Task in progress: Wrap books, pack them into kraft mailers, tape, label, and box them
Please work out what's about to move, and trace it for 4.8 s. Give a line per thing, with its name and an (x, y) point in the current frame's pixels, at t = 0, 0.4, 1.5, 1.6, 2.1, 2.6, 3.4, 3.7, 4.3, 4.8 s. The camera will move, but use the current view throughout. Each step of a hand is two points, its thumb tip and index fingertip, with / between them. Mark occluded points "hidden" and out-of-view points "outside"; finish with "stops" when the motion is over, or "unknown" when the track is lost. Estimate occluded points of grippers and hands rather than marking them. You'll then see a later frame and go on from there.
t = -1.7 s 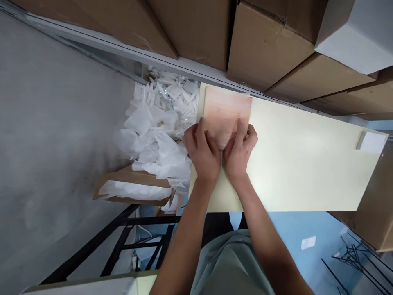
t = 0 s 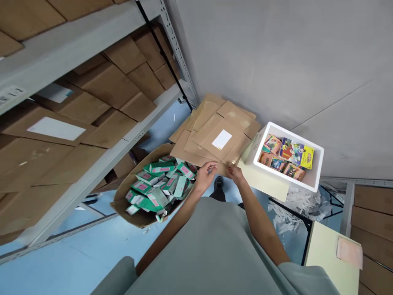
kraft cardboard box with white label: (223, 135) (218, 132) (388, 245) outside outside outside outside outside outside outside
left hand: (216, 166)/(217, 165) (207, 152)/(204, 150) (361, 241)/(351, 226) (381, 271)/(365, 252) outside outside outside outside outside outside
right hand: (227, 160)/(229, 165) (222, 155)/(228, 161) outside outside outside outside outside outside outside outside

